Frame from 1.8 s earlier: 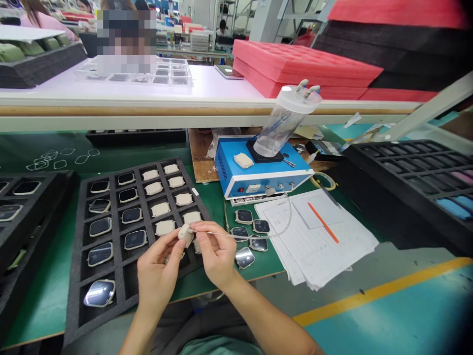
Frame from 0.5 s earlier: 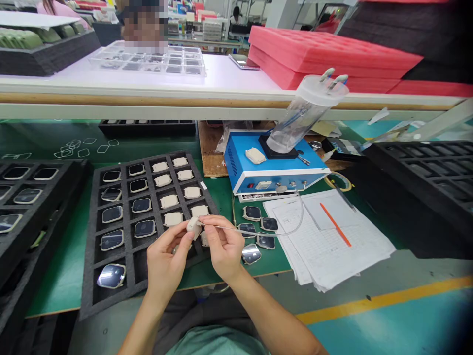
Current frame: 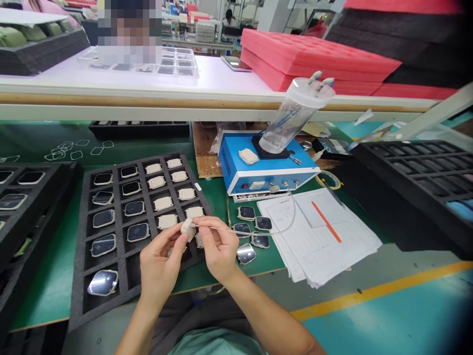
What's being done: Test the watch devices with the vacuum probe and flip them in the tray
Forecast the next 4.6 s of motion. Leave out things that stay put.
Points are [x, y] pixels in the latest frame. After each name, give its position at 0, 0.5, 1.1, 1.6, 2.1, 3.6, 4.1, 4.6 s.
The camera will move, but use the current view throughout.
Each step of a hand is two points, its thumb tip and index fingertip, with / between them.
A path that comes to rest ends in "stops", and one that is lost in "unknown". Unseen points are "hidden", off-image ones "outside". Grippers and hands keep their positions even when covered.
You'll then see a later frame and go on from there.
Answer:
thin vacuum probe with clear tube: [214, 229] [216, 228] [215, 229] [212, 235] [209, 239] hidden hidden [188, 241]
cream smartwatch body: [188, 229] [188, 228] [187, 229] [149, 267] [150, 271] [148, 277] stops
left hand: [188, 235]/[187, 226] [188, 235]/[186, 226] [180, 237]/[181, 228] [136, 272]/[150, 258] [140, 284]/[150, 269] outside outside outside/[98, 354]
right hand: [202, 226]/[195, 226] [203, 226]/[195, 225] [206, 229]/[198, 228] [203, 235]/[200, 234] [201, 237]/[200, 234] unknown

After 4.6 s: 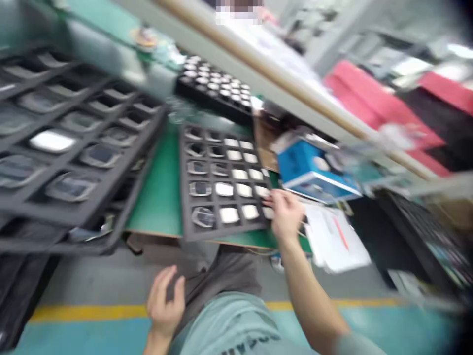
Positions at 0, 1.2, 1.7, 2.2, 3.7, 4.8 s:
thin vacuum probe with clear tube: [285, 201] [301, 201] [296, 197] [308, 199] [313, 194] [314, 193]
cream smartwatch body: [224, 189] [224, 189] [224, 189] [224, 189] [272, 188] [275, 189]
left hand: [175, 273]/[176, 266] [244, 172]/[248, 166] unknown
right hand: [269, 181]/[268, 180] [292, 195]/[280, 196] [287, 192]/[280, 194] [307, 191]/[296, 190] [306, 191]/[302, 189] [307, 191]/[305, 188]

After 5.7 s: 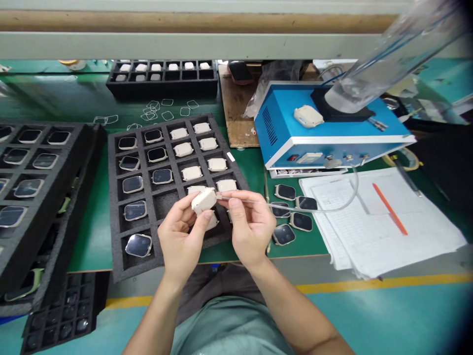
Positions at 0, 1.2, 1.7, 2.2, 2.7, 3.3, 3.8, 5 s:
thin vacuum probe with clear tube: [244, 200] [253, 197] [251, 198] [251, 198] [251, 199] [250, 199] [251, 198] [248, 201]

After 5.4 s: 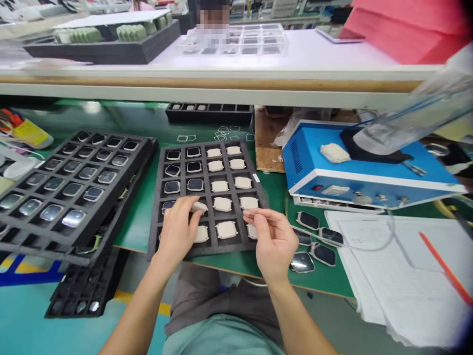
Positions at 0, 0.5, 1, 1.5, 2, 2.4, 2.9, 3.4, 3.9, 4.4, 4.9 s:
cream smartwatch body: [195, 184] [199, 186] [198, 179] [246, 209] [246, 210] [247, 209] [247, 209] stops
left hand: [197, 210]/[199, 199] [195, 189]/[198, 186] [197, 182]/[201, 169] [249, 216]/[243, 204] [248, 218]/[245, 205] [248, 218]/[245, 204] [247, 217]/[243, 204] [246, 215]/[240, 201] stops
right hand: [258, 215]/[254, 213] [267, 215]/[265, 210] [269, 214]/[263, 211] [265, 217]/[261, 211] [263, 217]/[262, 212] [262, 217]/[260, 211] [264, 215]/[261, 210] [264, 210]/[259, 206] stops

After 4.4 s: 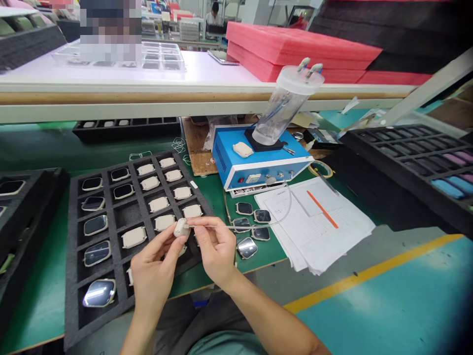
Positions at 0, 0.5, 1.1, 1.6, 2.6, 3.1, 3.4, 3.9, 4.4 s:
thin vacuum probe with clear tube: [211, 227] [210, 227] [210, 227] [210, 226] [213, 232] [215, 217] [224, 210] [213, 229] [211, 232]
cream smartwatch body: [182, 229] [182, 229] [182, 229] [182, 229] [124, 223] [122, 218] stops
cream smartwatch body: [123, 190] [123, 190] [123, 190] [123, 190] [123, 190] [115, 192] [141, 207] [184, 233] [174, 234]
left hand: [185, 235]/[177, 222] [186, 235]/[178, 223] [185, 236]/[178, 222] [184, 236]/[177, 223] [125, 216]/[138, 207] [140, 178]/[135, 190] unknown
right hand: [197, 226]/[192, 224] [197, 226]/[192, 224] [197, 226]/[191, 224] [197, 226]/[191, 224] [207, 229]/[203, 227] [212, 219]/[199, 218] [211, 212]/[202, 204] [204, 229]/[198, 225] [202, 233]/[198, 228]

